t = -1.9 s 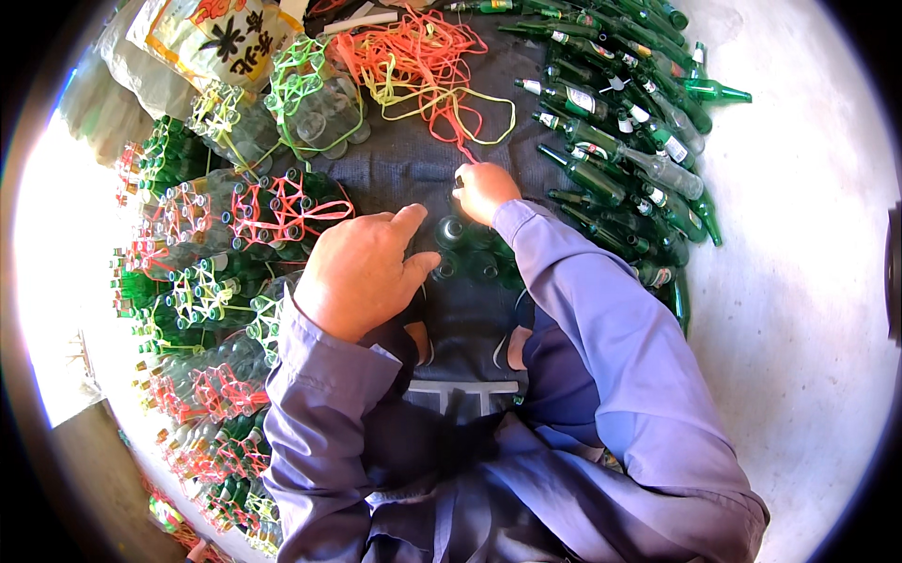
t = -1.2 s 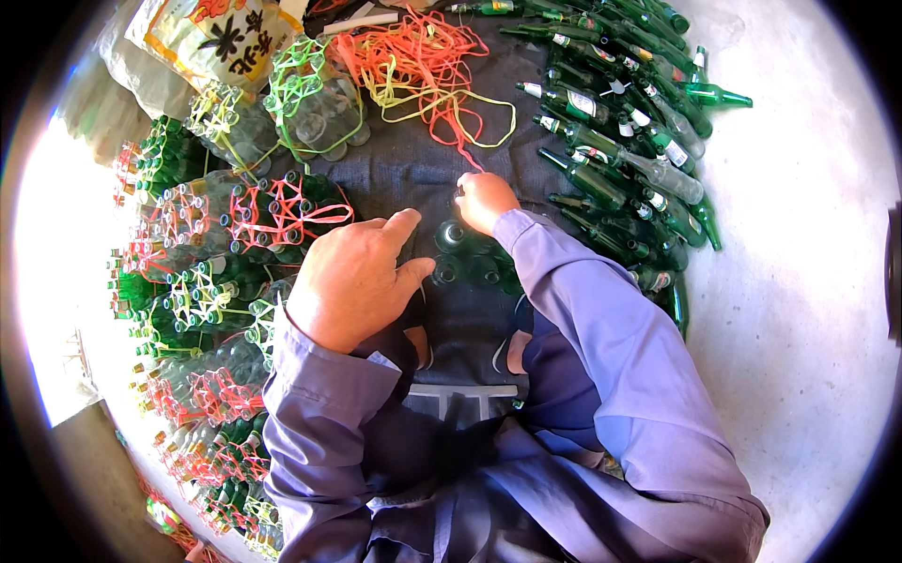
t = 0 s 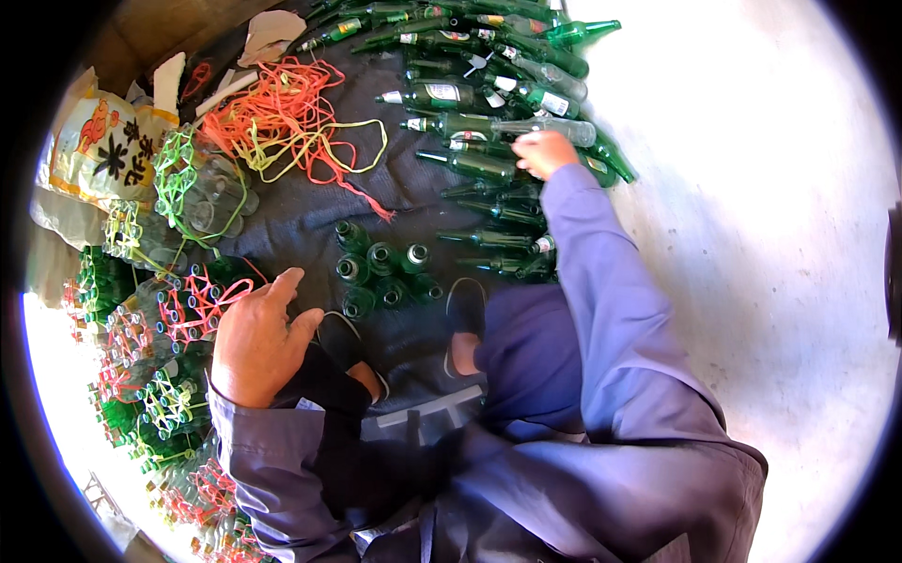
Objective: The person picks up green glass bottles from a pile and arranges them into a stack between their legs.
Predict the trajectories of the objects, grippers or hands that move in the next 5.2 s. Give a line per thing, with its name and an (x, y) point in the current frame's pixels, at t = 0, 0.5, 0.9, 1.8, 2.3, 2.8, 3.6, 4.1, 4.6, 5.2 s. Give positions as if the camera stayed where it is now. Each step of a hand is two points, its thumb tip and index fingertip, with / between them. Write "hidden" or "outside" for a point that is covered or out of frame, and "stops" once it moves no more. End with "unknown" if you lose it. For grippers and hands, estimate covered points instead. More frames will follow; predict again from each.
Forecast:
green glass bottle with white neck label: (544, 245) (575, 236) (580, 234) (579, 222) (495, 200) (394, 201) (383, 225) stops
left hand: (310, 319)/(295, 272) (320, 317)/(304, 274) (330, 312)/(317, 267) (338, 315)/(320, 274) (339, 318)/(319, 277) (353, 327)/(336, 281) (369, 336)/(348, 284) (372, 333)/(352, 286) (357, 328)/(345, 280) (363, 318)/(349, 274)
right hand: (516, 147)/(512, 151) (553, 254)/(555, 235) (540, 243)/(539, 238) (575, 217)/(581, 206) (491, 200)/(496, 190) (389, 199)/(401, 198) (385, 230)/(381, 214) (471, 229)/(471, 215) (558, 293)/(565, 274) (547, 286)/(561, 265)

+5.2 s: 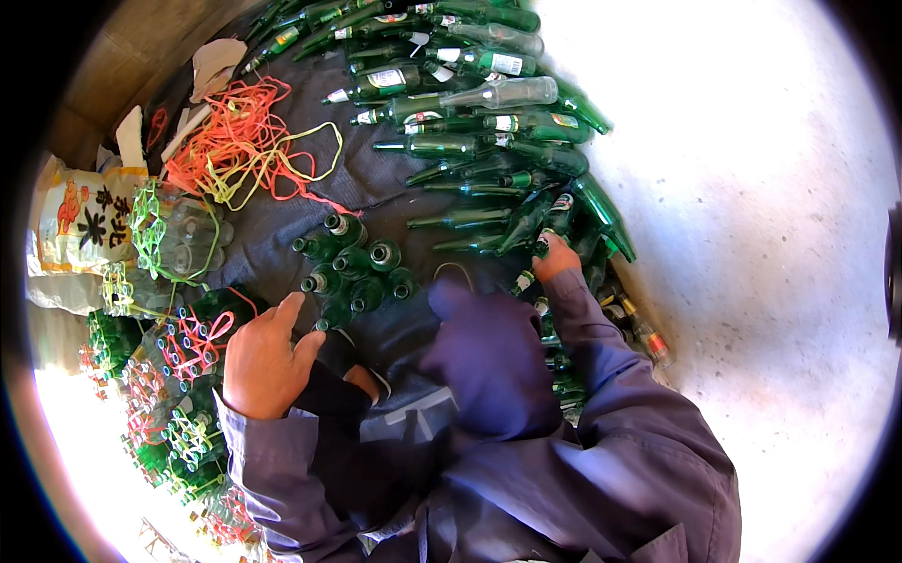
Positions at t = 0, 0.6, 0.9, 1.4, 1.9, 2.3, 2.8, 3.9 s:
green glass bottle: (602, 213) (600, 211) (603, 213) (596, 212) (593, 201) (582, 197) (513, 215) (361, 223)
left hand: (317, 339)/(297, 298) (315, 341)/(299, 296) (324, 336)/(310, 291) (337, 331)/(319, 292) (337, 343)/(318, 300) (322, 350)/(299, 307) (303, 351)/(279, 308) (317, 354)/(292, 308)
right hand: (534, 259)/(545, 234) (616, 257)/(630, 255) (622, 251)/(624, 253) (612, 249)/(610, 261) (622, 217)/(628, 220) (616, 196)/(625, 191) (560, 196)/(568, 183) (380, 218)/(385, 205)

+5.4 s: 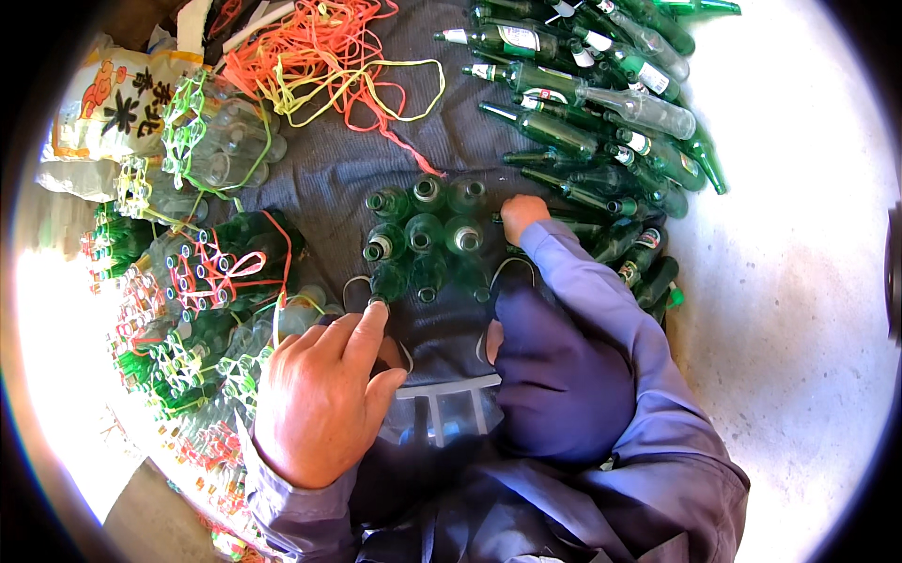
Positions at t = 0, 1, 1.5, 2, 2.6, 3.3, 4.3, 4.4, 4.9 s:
green glass bottle: (564, 225) (601, 224) (597, 225) stops
left hand: (401, 379)/(375, 310) (405, 378)/(389, 314) (403, 377)/(388, 313) (400, 379)/(384, 315) (399, 381)/(382, 319) (356, 364)/(329, 303) (388, 385)/(366, 321) (389, 384)/(366, 321) (394, 385)/(380, 322)
right hand: (513, 223)/(511, 215) (609, 220)/(618, 209) (620, 221)/(625, 216) (614, 219)/(619, 217) (601, 225)/(610, 220) (590, 282)/(600, 267) (504, 262)/(509, 249) (503, 263)/(509, 251) (505, 286)/(508, 282)

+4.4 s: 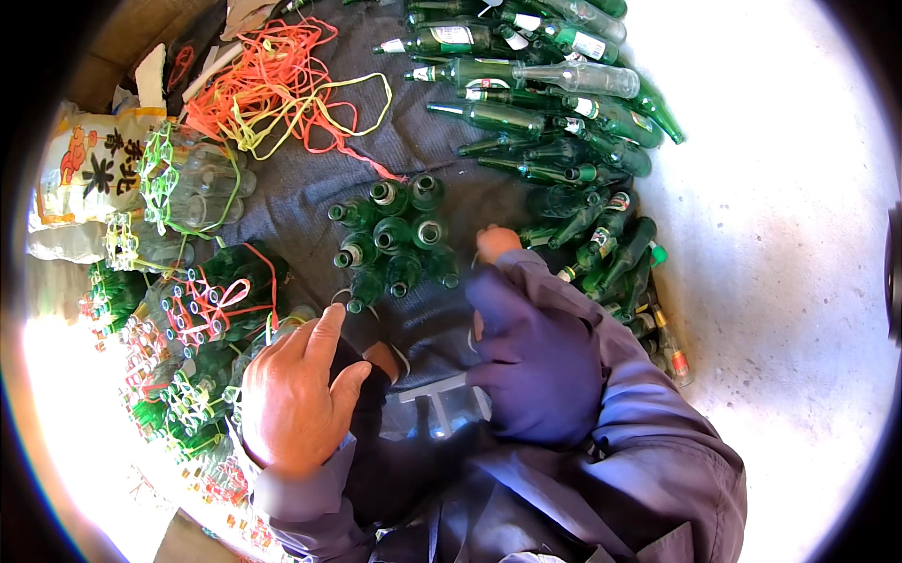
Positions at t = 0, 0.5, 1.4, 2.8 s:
left hand: (363, 371)/(334, 314) (369, 371)/(347, 313) (378, 358)/(360, 303) (341, 369)/(314, 325)
right hand: (481, 253)/(485, 240) (489, 275)/(491, 271) (555, 302)/(556, 288) (604, 275)/(617, 266)

